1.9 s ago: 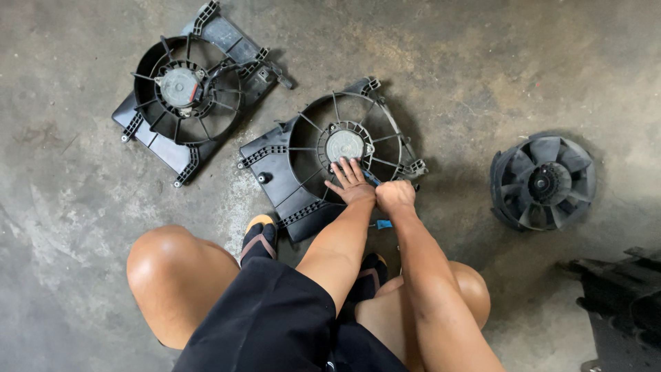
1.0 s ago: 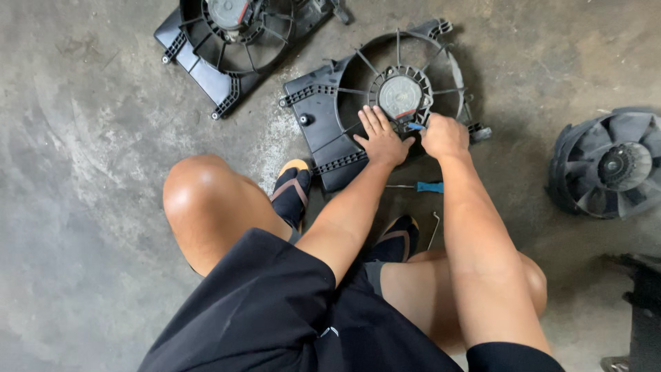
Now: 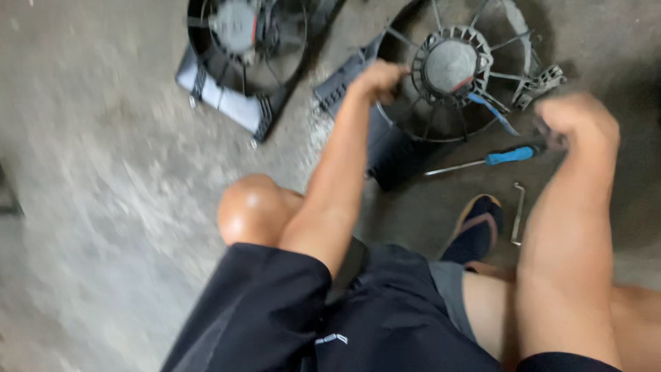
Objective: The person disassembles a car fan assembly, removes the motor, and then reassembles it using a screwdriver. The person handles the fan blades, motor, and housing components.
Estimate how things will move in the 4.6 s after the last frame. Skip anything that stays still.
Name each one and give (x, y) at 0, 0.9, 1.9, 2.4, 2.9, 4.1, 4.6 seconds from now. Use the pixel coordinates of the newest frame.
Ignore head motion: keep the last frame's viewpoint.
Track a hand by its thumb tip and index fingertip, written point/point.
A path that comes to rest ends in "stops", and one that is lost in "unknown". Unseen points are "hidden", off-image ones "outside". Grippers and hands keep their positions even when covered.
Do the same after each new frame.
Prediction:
blue and black screwdriver: (492, 159) (559, 136) (476, 101) (458, 101) (459, 97) (456, 95) (460, 85)
left hand: (416, 66)/(406, 79) (435, 107)/(440, 101) (435, 106)/(441, 98) (431, 108)/(439, 107) (424, 110)/(445, 105) (429, 107)/(441, 104) (438, 96)/(439, 96)
right hand: (538, 112)/(544, 124) (565, 146)/(631, 145) (467, 96)/(508, 84) (478, 69)/(465, 85) (489, 55)/(466, 77) (459, 109)/(442, 84) (454, 96)/(448, 68)

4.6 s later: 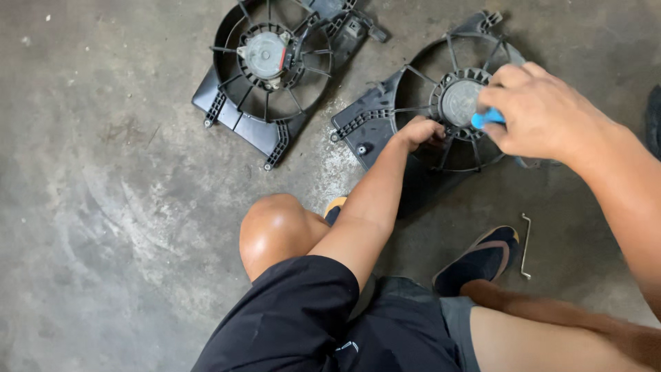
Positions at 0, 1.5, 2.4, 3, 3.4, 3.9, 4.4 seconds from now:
blue and black screwdriver: (479, 121) (507, 34) (500, 35) (500, 28) (510, 23) (503, 28) (483, 43)
left hand: (457, 130)/(457, 131) (511, 62)/(526, 45) (506, 61)/(521, 48) (510, 52)/(531, 44) (521, 51)/(537, 9) (524, 40)/(519, 5) (502, 42)/(499, 20)
right hand: (489, 128)/(482, 103) (494, 35)/(521, 30) (485, 37)/(514, 32) (490, 27)/(523, 35) outside/(500, 18) outside/(513, 31) (473, 16)/(481, 23)

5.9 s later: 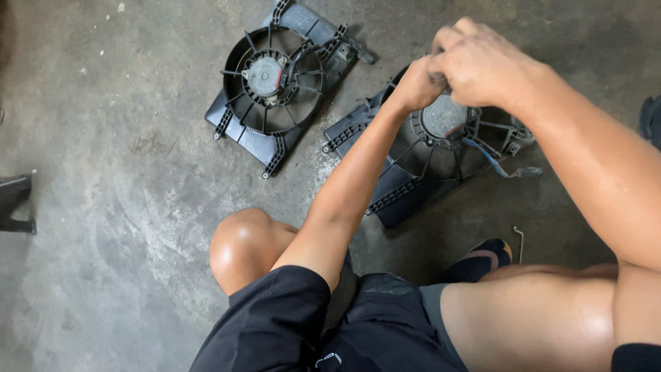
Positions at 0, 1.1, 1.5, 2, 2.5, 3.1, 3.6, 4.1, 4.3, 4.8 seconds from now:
blue and black screwdriver: (446, 76) (528, 78) (522, 72) (524, 72) (521, 76) (514, 105) (491, 98) (502, 90) stops
left hand: (458, 76)/(464, 59) (529, 98)/(539, 81) (526, 96)/(534, 79) (531, 96)/(535, 76) (515, 90)/(527, 77) (499, 110)/(511, 97) (484, 115)/(510, 94) (511, 104)/(517, 75) (524, 103)/(535, 79) (522, 103)/(525, 81)
right hand: (452, 86)/(431, 70) (513, 78)/(546, 74) (507, 75)/(539, 67) (508, 69)/(548, 68) (522, 52)/(573, 68) (543, 61)/(523, 89) (503, 89)/(503, 107) (503, 81)/(531, 68) (518, 99)/(510, 74) (511, 97)/(517, 63)

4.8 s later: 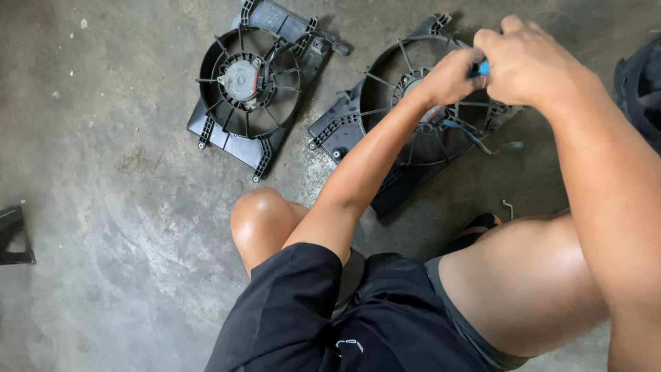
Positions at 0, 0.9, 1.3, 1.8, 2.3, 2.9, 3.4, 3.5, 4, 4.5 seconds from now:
blue and black screwdriver: (481, 69) (485, 65) (481, 71) (485, 69) (482, 71) (487, 70) (494, 77) (495, 75) (504, 66) (521, 52)
left hand: (498, 81)/(498, 59) (501, 83)/(500, 62) (500, 85)/(497, 63) (502, 82)/(495, 64) (503, 84)/(494, 57) (473, 96)/(477, 61) (459, 93)/(457, 83) (461, 91)/(456, 83) (457, 86)/(453, 85) (469, 86)/(458, 72)
right hand: (486, 78)/(488, 43) (488, 71)/(493, 55) (484, 62)/(507, 47) (490, 72)/(493, 48) (487, 65)/(509, 33) (506, 70)/(497, 50) (498, 63)/(514, 52) (505, 73)/(505, 56) (506, 65)/(510, 48) (536, 31)/(551, 21)

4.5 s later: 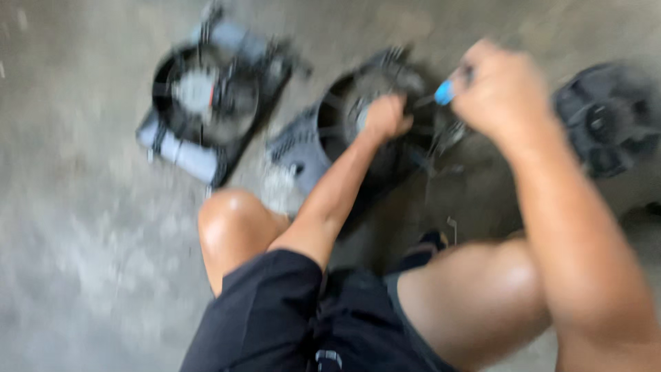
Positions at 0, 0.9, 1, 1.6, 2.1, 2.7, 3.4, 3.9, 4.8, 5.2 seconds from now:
blue and black screwdriver: (444, 93) (374, 141) (373, 141) (383, 138) (380, 138) (397, 130) (363, 147) (375, 139) stops
left hand: (411, 116)/(403, 103) (363, 149)/(358, 157) (363, 149)/(358, 157) (363, 150)/(358, 158) (364, 150)/(360, 156) (365, 150)/(358, 159) (364, 150)/(361, 155) (363, 147)/(360, 154) (372, 150)/(369, 151) (372, 154)/(372, 154)
right hand: (455, 76)/(467, 69) (380, 136)/(389, 126) (380, 136)/(389, 126) (392, 129)/(399, 121) (388, 130)/(398, 125) (411, 114)/(421, 107) (370, 156)/(367, 127) (383, 149)/(389, 123) (379, 143)/(391, 120) (377, 140)/(390, 117)

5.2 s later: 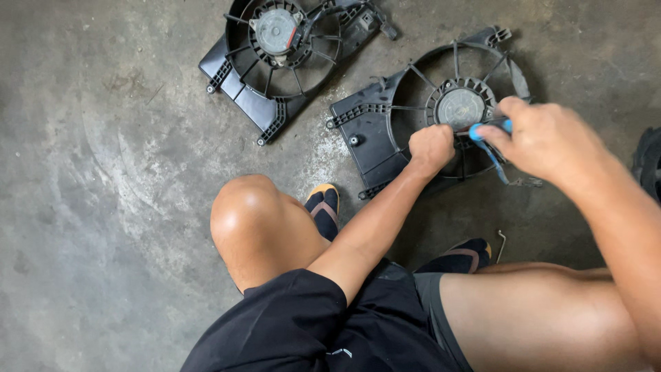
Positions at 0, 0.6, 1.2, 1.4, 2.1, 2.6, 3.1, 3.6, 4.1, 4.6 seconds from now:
blue and black screwdriver: (477, 132) (502, 86) (492, 81) (490, 82) (479, 130) (479, 128) (470, 136) (484, 127) (478, 125) (474, 125)
left hand: (446, 142)/(445, 142) (450, 129)/(453, 132) (447, 130)/(449, 136) (452, 130)/(453, 135) (453, 144)/(444, 140) (446, 145)/(440, 142) (441, 142)/(433, 142) (435, 132)/(437, 136) stops
right hand: (483, 129)/(504, 107) (518, 83)/(542, 82) (506, 81)/(529, 71) (503, 79)/(526, 67) (488, 120)/(512, 108) (487, 120)/(510, 105) (466, 142)/(483, 118) (483, 138)/(502, 112) (482, 124)/(504, 114) (484, 135)/(479, 114)

